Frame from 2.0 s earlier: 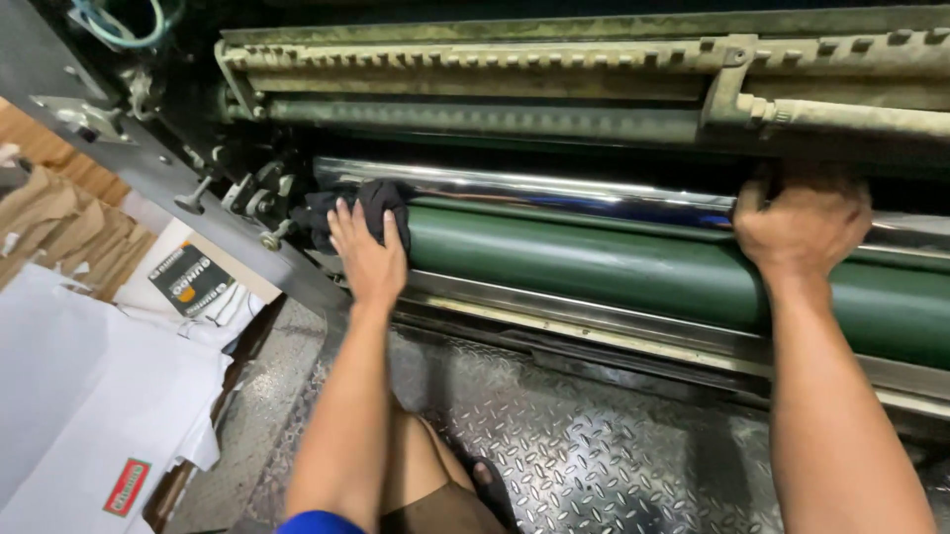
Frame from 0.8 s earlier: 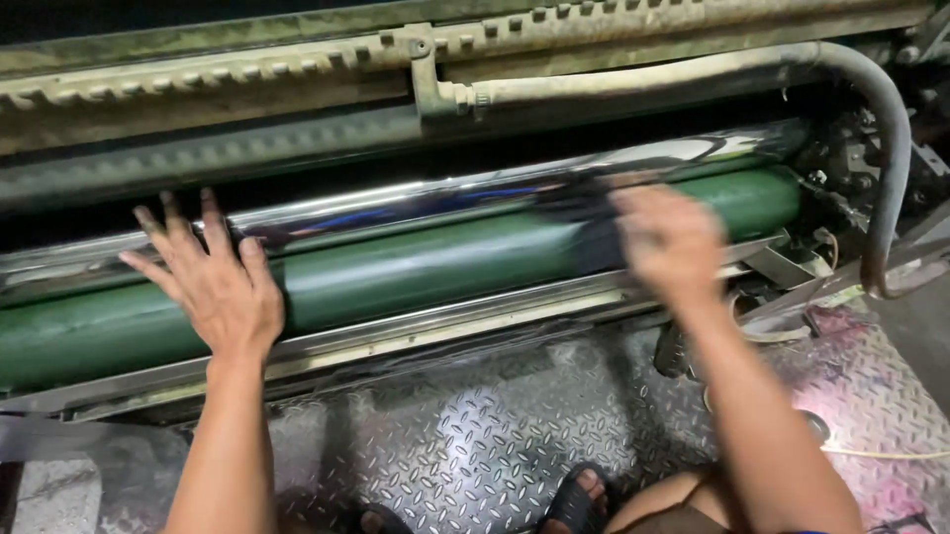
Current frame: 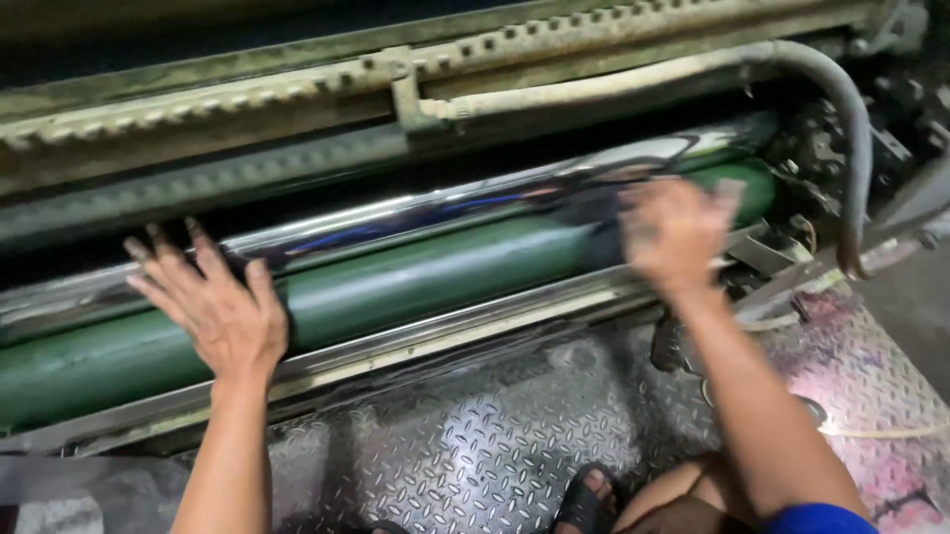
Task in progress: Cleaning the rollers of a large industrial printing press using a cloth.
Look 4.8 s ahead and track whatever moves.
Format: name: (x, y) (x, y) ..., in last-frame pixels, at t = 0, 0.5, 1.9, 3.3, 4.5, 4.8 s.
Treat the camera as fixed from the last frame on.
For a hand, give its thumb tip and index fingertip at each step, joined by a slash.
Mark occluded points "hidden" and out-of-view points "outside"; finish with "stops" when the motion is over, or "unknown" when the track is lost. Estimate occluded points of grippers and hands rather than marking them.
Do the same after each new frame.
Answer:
black cloth: (609, 223) (354, 292) (568, 215) (359, 289) (566, 293) (514, 281)
left hand: (260, 259)/(188, 221) (249, 255)/(166, 218) (120, 324)/(38, 322) (122, 324)/(43, 327) (314, 193)/(291, 184) (307, 188)/(284, 180)
right hand: (628, 218)/(636, 208) (332, 312)/(329, 300) (586, 228)/(598, 212) (391, 270)/(389, 254) (606, 261)/(613, 278) (483, 225)/(494, 157)

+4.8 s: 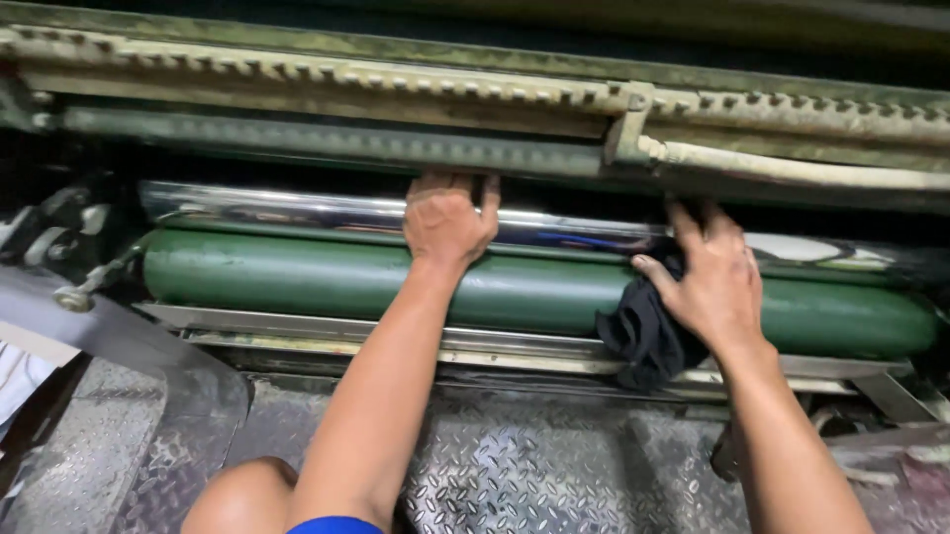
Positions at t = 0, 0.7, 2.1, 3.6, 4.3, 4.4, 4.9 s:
black cloth: (650, 323) (653, 322) (659, 334) (628, 329) (624, 324) (636, 322) (628, 326)
left hand: (497, 177)/(476, 164) (500, 176)/(485, 168) (497, 179)/(471, 190) (512, 183)/(480, 187) (524, 191)/(493, 179) (536, 189)/(499, 197) (532, 179)/(507, 182)
right hand: (639, 261)/(674, 203) (617, 252)/(661, 203) (624, 264)/(669, 227) (596, 262)/(632, 226) (602, 244)/(627, 226) (619, 238)/(632, 220) (620, 244)/(615, 238)

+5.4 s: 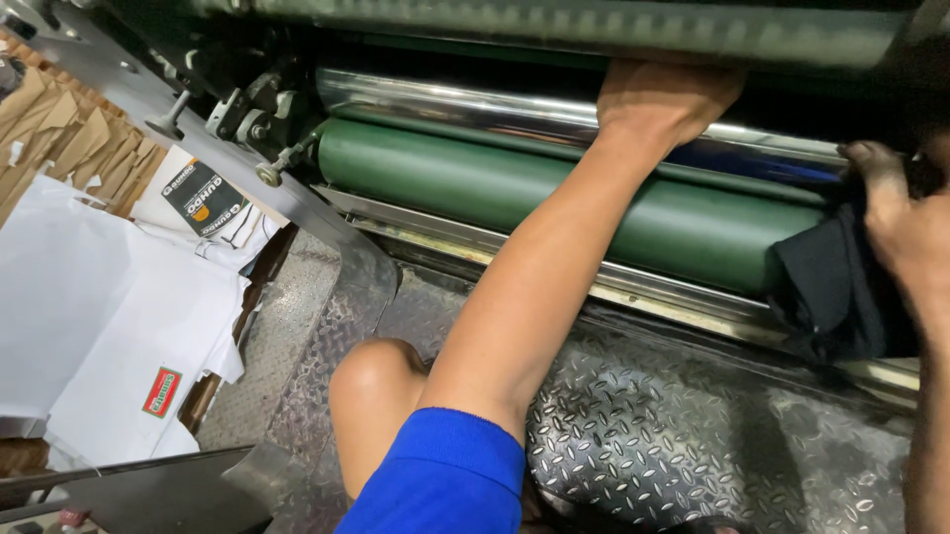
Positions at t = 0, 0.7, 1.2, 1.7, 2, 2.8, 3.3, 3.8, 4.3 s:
black cloth: (839, 282) (857, 260) (883, 206) outside outside outside (811, 179) outside (759, 161)
left hand: (744, 66)/(716, 36) (726, 53)/(696, 58) (713, 72)/(690, 63) (712, 70)/(688, 58) (717, 65)/(689, 59) (692, 71)/(672, 60) (708, 65)/(688, 49) (703, 73)/(676, 85) (736, 59)/(725, 29)
right hand: (865, 159)/(864, 160) outside (947, 200)/outside outside outside outside (850, 134)/(891, 143) outside (777, 121)/(810, 66)

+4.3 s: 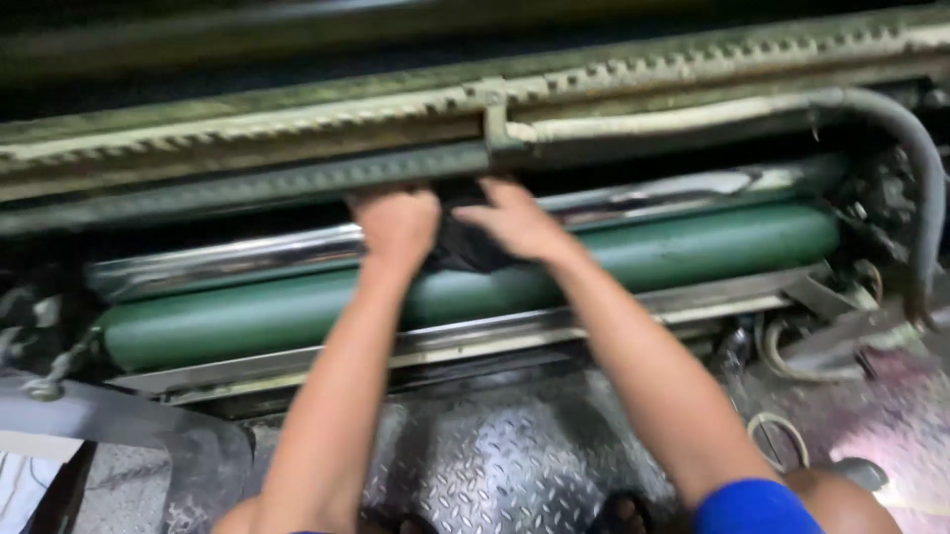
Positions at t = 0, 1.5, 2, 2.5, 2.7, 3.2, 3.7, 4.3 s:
black cloth: (468, 237) (23, 311) (443, 239) (200, 267) (428, 243) (67, 309) (350, 228) (380, 233)
left hand: (420, 178)/(405, 160) (103, 227)/(27, 229) (484, 229)/(458, 212) (262, 220)/(199, 218) (476, 248)/(444, 208) (147, 234)/(82, 229) (384, 231)/(356, 226) (411, 231)/(385, 207)
right hand: (462, 210)/(467, 172) (553, 169)/(589, 174) (566, 179)/(595, 172) (547, 154)/(580, 153) (542, 168)/(572, 164) (554, 167)/(581, 169) (547, 162)/(581, 164) (545, 174)/(578, 171)

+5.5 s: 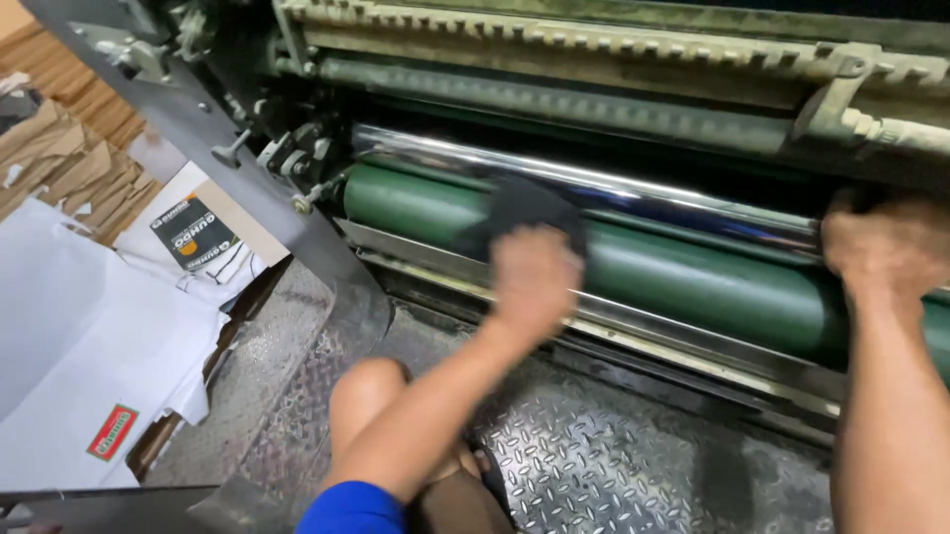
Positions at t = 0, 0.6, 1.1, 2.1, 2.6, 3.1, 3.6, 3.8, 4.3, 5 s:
black cloth: (527, 223) (332, 200) (398, 171) (601, 280) outside (758, 310) outside outside outside outside
left hand: (567, 257)/(557, 257) (388, 207)/(357, 195) (437, 203)/(416, 187) (555, 207)/(552, 170) (577, 207)/(563, 168) (579, 199)/(564, 164) (580, 202)/(560, 169) (584, 202)/(564, 165) (596, 207)/(577, 166) (577, 198)/(538, 151)
right hand: (833, 236)/(869, 265) (844, 210)/(878, 240) (824, 216)/(856, 242) (606, 303)/(629, 273) outside (797, 343)/(831, 318) outside outside outside outside

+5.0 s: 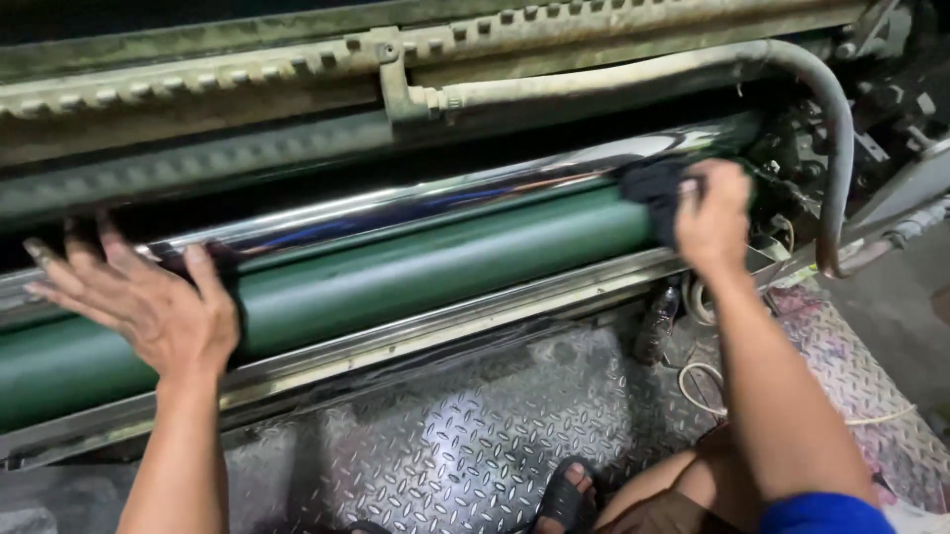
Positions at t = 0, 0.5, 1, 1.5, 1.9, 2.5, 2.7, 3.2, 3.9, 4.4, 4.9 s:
black cloth: (661, 193) (297, 295) (633, 199) (254, 311) (685, 180) (265, 311) (533, 232) (283, 301) (658, 191) (271, 291) (170, 329)
left hand: (202, 248)/(109, 221) (162, 258)/(80, 245) (154, 261)/(68, 244) (137, 266)/(57, 248) (140, 262)/(64, 250) (121, 265)/(41, 254) (116, 267)/(37, 259) (115, 270)/(28, 263) (134, 260)/(64, 253) (154, 309)/(121, 273) (222, 302)/(190, 285)
right hand: (664, 193)/(671, 180) (248, 326)/(242, 309) (644, 212)/(645, 196) (262, 326)/(264, 303) (705, 172)/(712, 172) (303, 298)/(313, 291) (553, 216)/(564, 215) (293, 303)/(298, 292) (682, 190)/(693, 179) (238, 316)/(227, 285) (509, 187)/(523, 160)

